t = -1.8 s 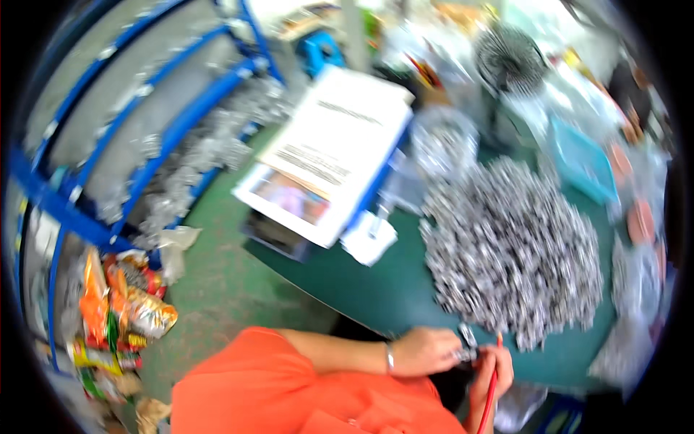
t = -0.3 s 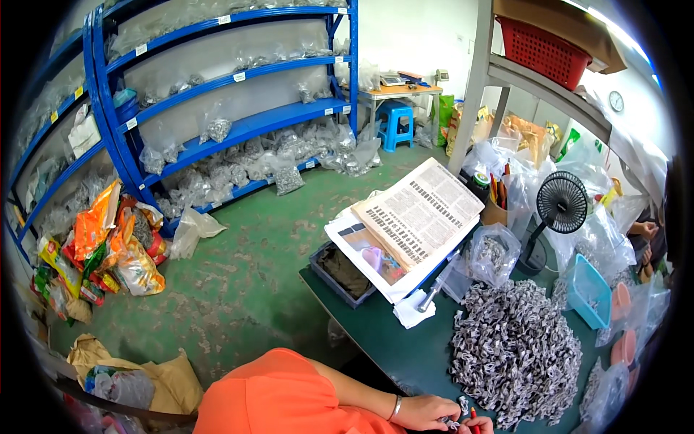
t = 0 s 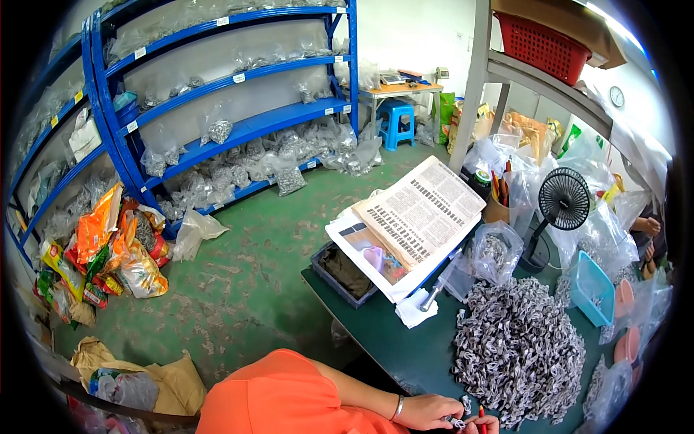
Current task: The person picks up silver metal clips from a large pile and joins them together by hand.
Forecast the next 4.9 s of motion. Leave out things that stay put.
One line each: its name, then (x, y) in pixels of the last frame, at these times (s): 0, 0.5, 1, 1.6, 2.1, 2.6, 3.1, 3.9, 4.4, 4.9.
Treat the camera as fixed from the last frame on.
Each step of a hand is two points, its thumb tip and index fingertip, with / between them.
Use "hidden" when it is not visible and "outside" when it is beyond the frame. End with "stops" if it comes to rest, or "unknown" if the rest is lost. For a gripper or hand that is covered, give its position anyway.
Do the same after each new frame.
red pencil-shaped tool: (483, 421) outside outside outside outside outside outside (465, 433) outside outside
silver metal clip: (458, 423) (451, 423) (457, 415) (464, 414) (460, 414) (449, 414) (452, 409) (461, 411) stops
left hand: (452, 428)/(455, 421) (446, 426)/(453, 417) (453, 419)/(459, 407) (456, 421)/(462, 409) (454, 418)/(461, 409) (441, 410)/(444, 406) (446, 410)/(448, 405) (451, 414)/(458, 408) (449, 416)/(454, 408) (445, 412)/(455, 404)
right hand: (470, 425)/(477, 421) (461, 428)/(470, 423) (459, 424)/(471, 418) (468, 420)/(479, 416) (466, 417)/(473, 417) (462, 411)/(466, 409) (450, 416)/(458, 411) (463, 417)/(466, 416) (462, 418)/(466, 413) (476, 426)/(484, 418)

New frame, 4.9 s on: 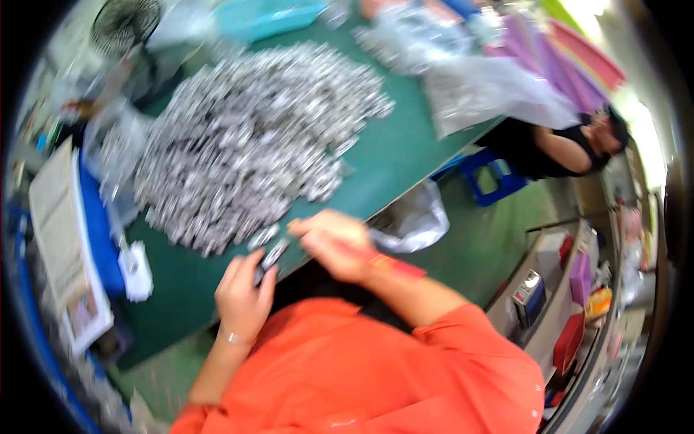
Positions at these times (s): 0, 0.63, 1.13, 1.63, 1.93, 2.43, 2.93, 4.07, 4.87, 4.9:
red pencil-shaped tool: (358, 252) (346, 263) (345, 264) (345, 262) (344, 262) (331, 265) (347, 261) (351, 260) (377, 247) (372, 251)
silver metal clip: (275, 253) (276, 256) (276, 255) (276, 254) (275, 255) (274, 256) (290, 266) (292, 263) hidden hidden
silver metal clip: (258, 275) (263, 278) (263, 277) (263, 277) (260, 279) (253, 282) (258, 289) (261, 287) hidden hidden
right hand: (309, 239)/(300, 227) (291, 256)/(303, 257) (290, 252)/(301, 255) (291, 253)/(303, 256) (291, 253)/(303, 256) (290, 241)/(282, 234) (303, 261)/(304, 249) (305, 266)/(314, 233) (336, 227)/(337, 221) (327, 229)/(327, 223)

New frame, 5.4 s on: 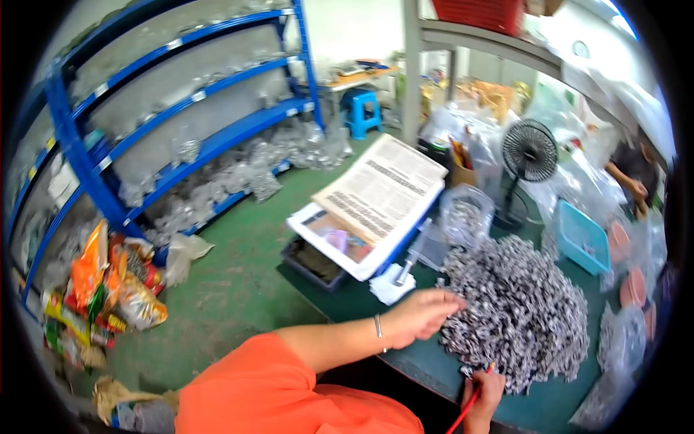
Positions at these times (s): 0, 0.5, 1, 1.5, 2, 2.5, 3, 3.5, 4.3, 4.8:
red pencil-shaped tool: (470, 404) (495, 372) (506, 367) (508, 370) (483, 409) (484, 409) (465, 399) (435, 394) (465, 423) (483, 418)
silver metal clip: hidden hidden hidden hidden hidden hidden hidden (431, 354) (452, 392) (461, 396)
left hand: (449, 295)/(456, 300) (210, 111)/(206, 121) (432, 159)/(422, 162) (485, 235)/(486, 226) (467, 371)/(469, 369) (460, 385)/(461, 382) (446, 371)/(454, 365) (432, 329)/(454, 326) (450, 397)/(458, 387) (450, 393)/(456, 389)
right hand: (471, 380)/(475, 378) (481, 373)/(484, 369) (491, 372)/(496, 365) (492, 375)/(496, 370) (494, 382)/(495, 379) (498, 379)/(498, 378) (477, 376)/(481, 370) (432, 365)/(440, 359) (453, 400)/(462, 398) (458, 404)/(489, 396)

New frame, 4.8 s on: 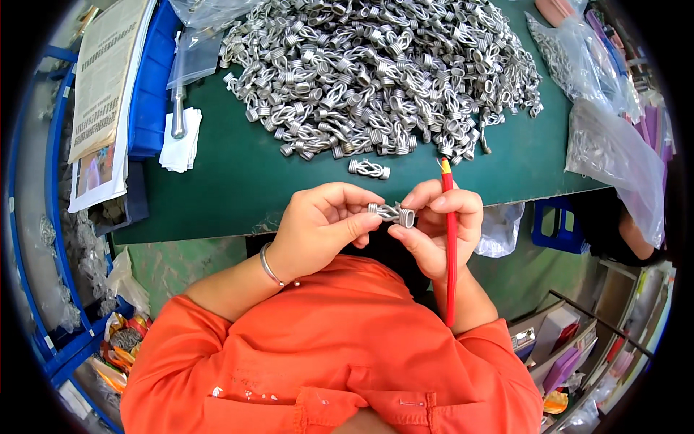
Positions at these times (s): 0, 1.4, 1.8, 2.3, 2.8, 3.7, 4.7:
red pencil-shaped tool: (451, 241) (447, 233) (435, 246) (395, 195) (435, 222) (435, 226) (617, 117)
silver metal clip: (391, 214) (327, 213) (330, 204) (300, 187) (313, 205) (319, 203) (313, 199)
silver metal clip: (369, 169) (379, 207) (375, 211) (313, 186) (325, 203) (330, 207) hidden
silver metal clip: hidden hidden hidden (352, 136) (359, 201) (369, 204) hidden
left hand: (372, 215)/(377, 201) (361, 222)/(363, 198) (359, 212)/(368, 197) (332, 188)/(330, 170) (349, 211)/(346, 190) (356, 210)/(356, 190) (341, 204)/(343, 197)
right hand: (395, 229)/(437, 198) (390, 218)/(421, 196) (379, 227)/(410, 221) (366, 149)/(372, 147) (387, 197)/(400, 183) (377, 218)/(415, 184) (605, 67)/(614, 75)

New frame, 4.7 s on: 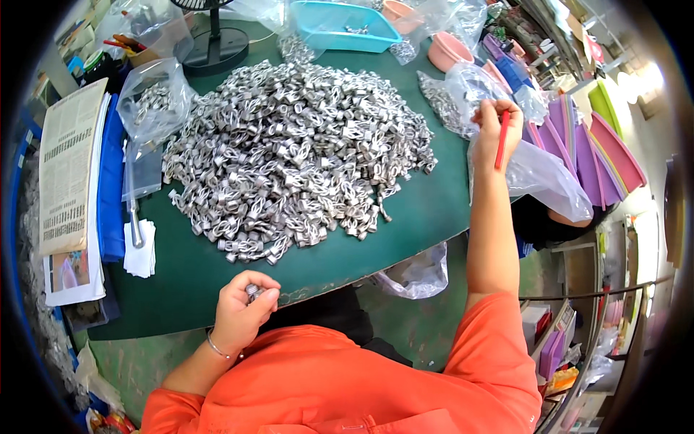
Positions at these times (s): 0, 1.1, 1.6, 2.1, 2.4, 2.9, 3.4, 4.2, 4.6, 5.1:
red pencil-shaped tool: (502, 139) hidden hidden (512, 219) (437, 283) (361, 270) (369, 273) (385, 300) (379, 308) (376, 304)
silver metal clip: (253, 292) hidden hidden hidden hidden hidden (285, 282) (304, 290) (301, 283) (294, 283)
silver metal clip: hidden hidden hidden hidden hidden hidden (353, 228) (340, 281) (341, 282) (339, 275)
clear plastic bag of metal parts: (464, 98) hidden hidden (420, 88) (436, 106) stops
left hand: (275, 292)/(276, 285) outside outside outside outside (396, 414)/(391, 395) (313, 282)/(312, 270) (335, 294)/(333, 279) (330, 290)/(330, 271) (328, 291)/(322, 274)

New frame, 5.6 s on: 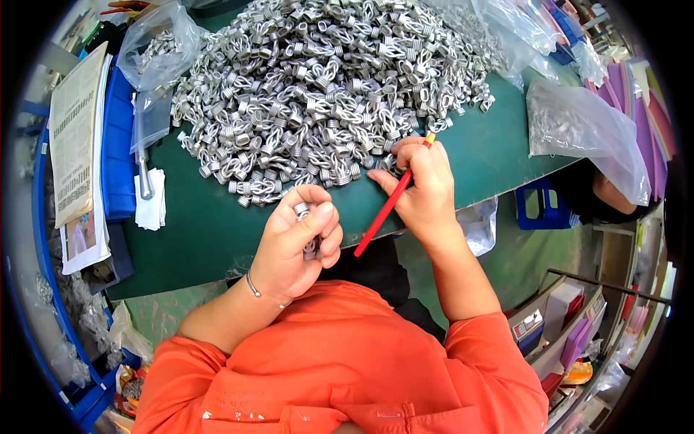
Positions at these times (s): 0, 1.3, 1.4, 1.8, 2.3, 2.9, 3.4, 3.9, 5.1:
red pencil-shaped tool: (395, 196) (413, 270) (401, 278) (402, 208) (444, 254) (422, 268) (406, 231) (423, 262) (410, 219)
silver metal clip: (387, 165) (378, 229) (360, 242) (325, 224) hidden hidden hidden hidden hidden
silver metal clip: hidden hidden hidden (408, 155) (377, 220) (382, 224) (323, 225) hidden hidden
silver metal clip: hidden (392, 168) (392, 168) (392, 168) (392, 168) (392, 168) (392, 168) (370, 213) (335, 246)
left hand: (321, 199)/(328, 193) (358, 230)/(363, 215) (351, 212)/(365, 209) (358, 228)/(357, 218) (364, 233)/(360, 212) (362, 234)/(362, 213) (343, 223)/(353, 218) (357, 224)/(356, 202) (353, 214)/(358, 208)
right hand: (382, 173)/(403, 162) (377, 244)/(426, 223) (365, 258)/(409, 245) (399, 179)/(423, 172) (400, 208)/(421, 200) (391, 239)/(434, 215) (404, 188)/(428, 194) (396, 210)/(417, 212) (414, 194)/(439, 194)

